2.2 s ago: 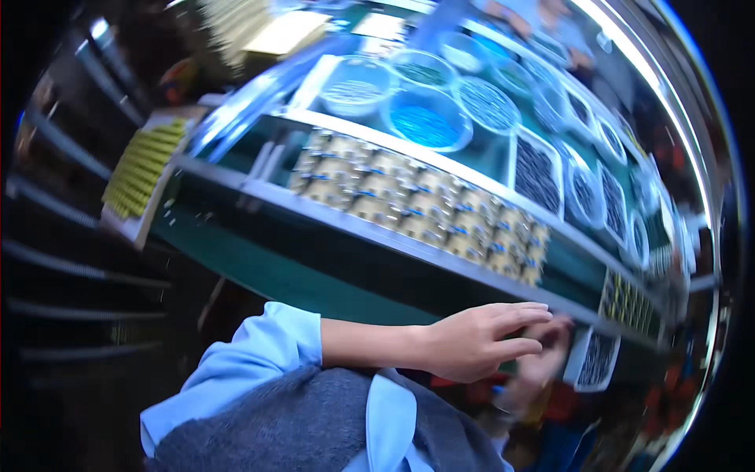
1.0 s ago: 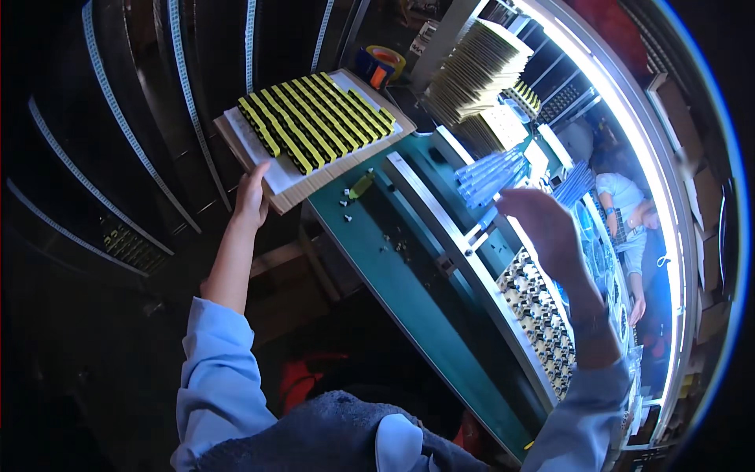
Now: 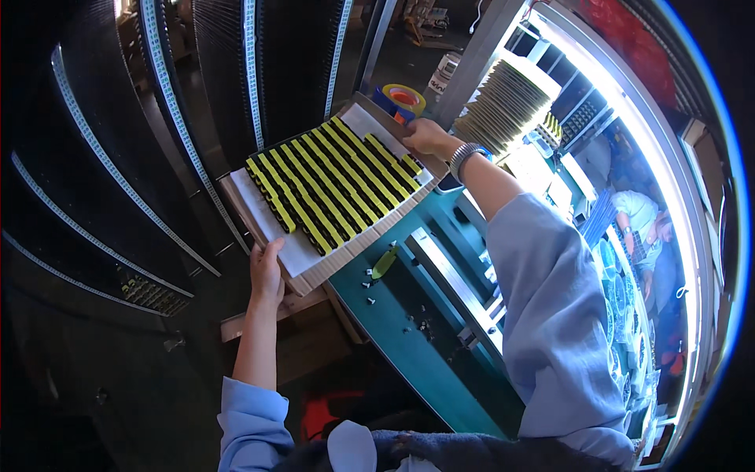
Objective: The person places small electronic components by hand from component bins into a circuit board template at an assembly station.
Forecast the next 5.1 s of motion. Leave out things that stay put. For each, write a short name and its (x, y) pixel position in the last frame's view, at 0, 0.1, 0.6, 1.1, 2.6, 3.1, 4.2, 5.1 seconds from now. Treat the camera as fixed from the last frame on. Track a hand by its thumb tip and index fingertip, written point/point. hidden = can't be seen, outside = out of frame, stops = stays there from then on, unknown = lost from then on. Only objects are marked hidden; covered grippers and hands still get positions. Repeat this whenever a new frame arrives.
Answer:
cardboard tray of yellow transformers: (335, 186) (334, 189) (470, 328) outside (471, 451) (470, 453) (487, 458) (487, 458)
small yellow transformer: hidden hidden hidden hidden hidden hidden (458, 458) (574, 419)
left hand: (274, 239)/(278, 232) (267, 239)/(271, 229) (254, 344)/(268, 297) outside/(462, 469) (426, 426)/(424, 419) (424, 433)/(420, 427) (453, 462)/(468, 455) (566, 424)/(575, 414)
right hand: (397, 135)/(397, 136) (402, 138)/(402, 139) (596, 283)/(593, 261) outside outside outside/(530, 471) (588, 415)/(595, 405) (539, 464)/(548, 455)

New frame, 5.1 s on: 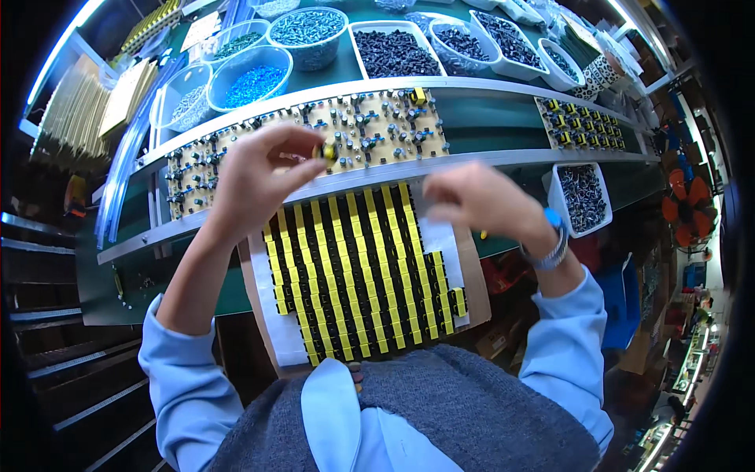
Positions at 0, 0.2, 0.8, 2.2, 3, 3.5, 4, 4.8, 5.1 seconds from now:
small yellow transformer: (329, 151) (366, 101) (368, 95) (372, 100) stops
small yellow transformer: hidden (438, 256) (449, 240) (435, 114) (426, 116) stops
small yellow transformer: hidden hidden hidden hidden (280, 311) (311, 244) (379, 110) (377, 121) (377, 121)
small yellow transformer: hidden hidden hidden hidden hidden (438, 268) (448, 249) (453, 151) (437, 140)
left hand: (325, 169)/(327, 144) (362, 117)/(364, 96) (366, 106)/(367, 92) (282, 310)/(284, 291) (284, 320)/(280, 311) (303, 249)/(305, 227) (375, 124)/(373, 106) (353, 151)/(357, 129) (284, 308)/(284, 297)
right hand: (435, 216)/(432, 195) (435, 267)/(435, 250) (452, 248)/(449, 242) (445, 122)/(438, 98) (452, 162)/(444, 146) (440, 274)/(438, 268) (448, 257)/(445, 248) (459, 167)/(453, 136) (442, 145)/(432, 115)

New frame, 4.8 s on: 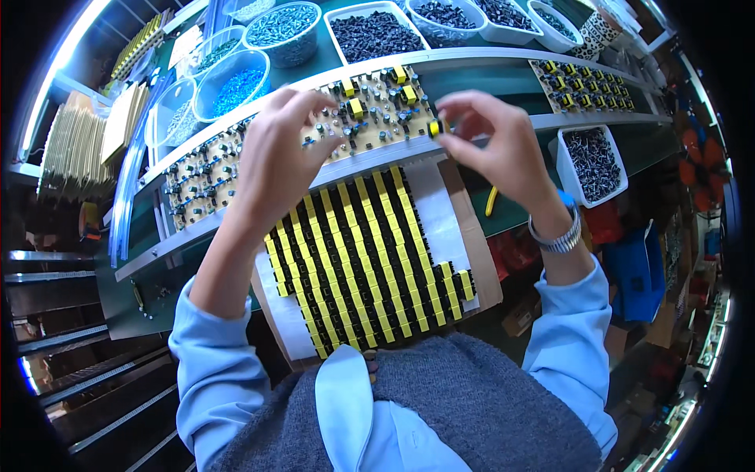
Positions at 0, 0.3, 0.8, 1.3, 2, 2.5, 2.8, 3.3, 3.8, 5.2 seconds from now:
small yellow transformer: (435, 127) (422, 118) (416, 118) stops
small yellow transformer: hidden (290, 289) (286, 292) (343, 153) (366, 127) (362, 132) stops
small yellow transformer: hidden hidden hidden hidden (449, 262) (445, 238) (367, 173) (300, 104) (291, 106) (291, 106)
small yellow transformer: hidden hidden hidden hidden hidden hidden hidden (289, 274) (259, 261) (251, 124)
left hand: (333, 143)/(332, 121) (290, 305)/(288, 295) (277, 303)/(277, 289) (340, 171)/(347, 141) (355, 136)/(361, 122) (336, 138)/(342, 116) (285, 292)/(287, 276) (292, 283)/(293, 273) (265, 271)/(260, 252) (254, 126)/(255, 112)
right hand: (447, 143)/(435, 112) (430, 123)/(414, 93) (427, 117)/(408, 91) (440, 259)/(438, 241) (450, 270)/(446, 262) (445, 238)/(437, 226) (381, 181)/(368, 164) (314, 99)/(295, 85) (330, 125)/(320, 107) (434, 233)/(420, 218)

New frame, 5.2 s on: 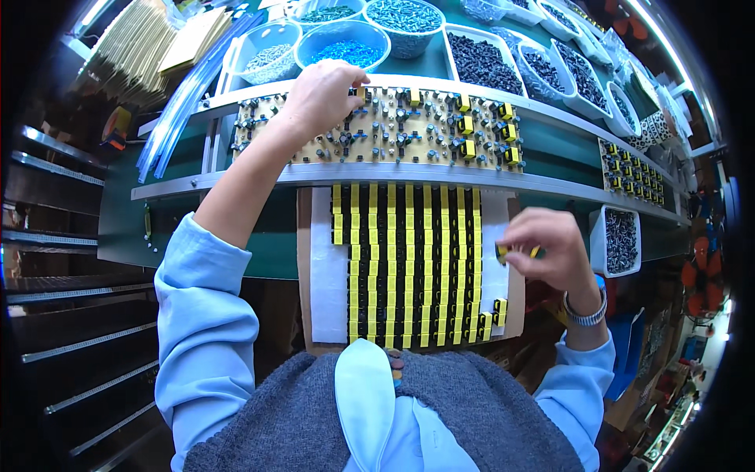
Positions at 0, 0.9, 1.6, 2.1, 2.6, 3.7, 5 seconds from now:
small yellow transformer: (504, 251) (420, 117) stops
small yellow transformer: (337, 237) (340, 239) (363, 112) (361, 115) stops
small yellow transformer: hidden hidden (500, 307) (507, 297) (480, 225) (421, 143) (417, 146)
small yellow transformer: hidden hidden (339, 222) (339, 222) (339, 222) (343, 222) (362, 138)
small yellow transformer: hidden hidden hidden (500, 319) (500, 319) (500, 319) (508, 306)
left hand: (356, 98)/(362, 85) (335, 245)/(338, 232) (355, 123)/(361, 104) (357, 122)/(365, 108) (352, 124)/(356, 113) (336, 236)/(341, 222) (351, 147)/(360, 129)
right hand: (504, 260)/(499, 244) (428, 123)/(413, 99) (498, 317)/(497, 295) (510, 304)/(505, 294) (490, 235)/(479, 211) (428, 138)/(418, 125) (504, 318)/(505, 303)

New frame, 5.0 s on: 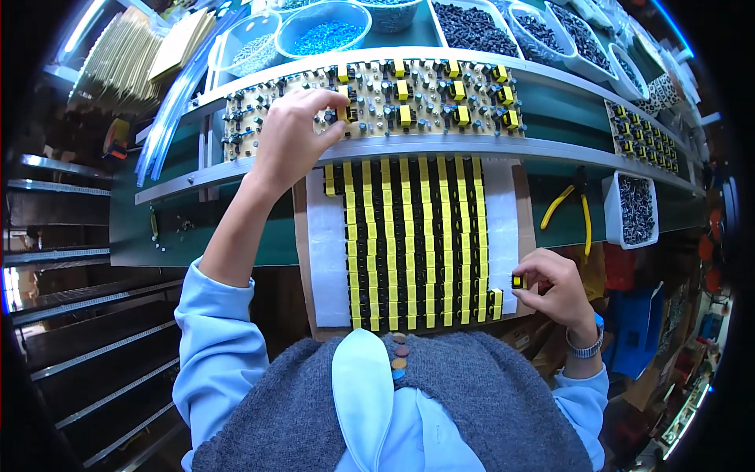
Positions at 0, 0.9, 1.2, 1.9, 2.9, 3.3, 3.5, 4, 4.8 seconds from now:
small yellow transformer: (518, 281) (424, 155) (302, 76) (303, 76) (292, 84) stops
small yellow transformer: hidden (334, 184) (344, 179) (315, 181) (229, 124) (253, 89) (254, 91) (246, 97) (246, 97)
small yellow transformer: hidden hidden hidden hidden hidden hidden (325, 195) (307, 150) (303, 96)
left hand: (339, 125)/(345, 106) (333, 201)/(333, 190) (344, 193)/(346, 184) (320, 194)/(317, 173) (236, 129)/(235, 110) (252, 89)/(256, 79) (253, 90)/(258, 79) (251, 97)/(251, 81) (374, 325)/(383, 316)
right hand: (516, 294)/(515, 277) (442, 168)/(425, 132) (318, 77)/(302, 54) (317, 77)/(301, 59) (344, 175)/(344, 168) (349, 175)/(348, 174) (334, 187)/(324, 185) (328, 155)/(300, 146) (315, 97)/(292, 84)

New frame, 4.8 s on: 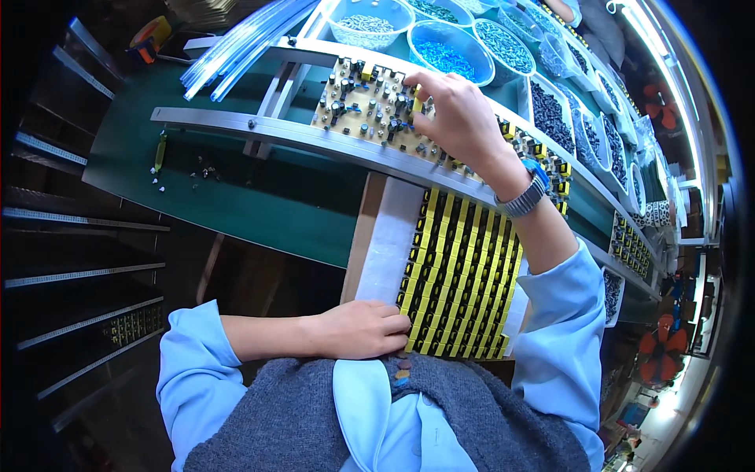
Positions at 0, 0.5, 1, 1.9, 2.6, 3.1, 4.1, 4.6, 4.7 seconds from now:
small yellow transformer: (401, 334) (385, 287) (359, 94) (359, 92) (359, 92) (359, 92) (359, 92) hidden hidden
small yellow transformer: hidden hidden hidden (447, 175) (413, 127) (407, 135) (407, 135) hidden hidden
small yellow transformer: hidden hidden hidden hidden (397, 335) (349, 116) (349, 115) hidden hidden
left hand: (390, 344)/(400, 338) (381, 303)/(397, 282) (351, 102)/(358, 86) (357, 110)/(372, 89) (393, 333)/(401, 322) (346, 134)/(355, 113) (340, 115)/(351, 104) (310, 153)/(309, 127) (301, 177)/(298, 153)
right hand: (424, 111)/(409, 86) (420, 128)/(410, 110) (428, 219)/(425, 213) (448, 185)/(436, 167) (418, 137)/(408, 106) (419, 146)/(408, 105) (431, 161)/(430, 130) (331, 102)/(326, 69) (297, 95)/(292, 70)

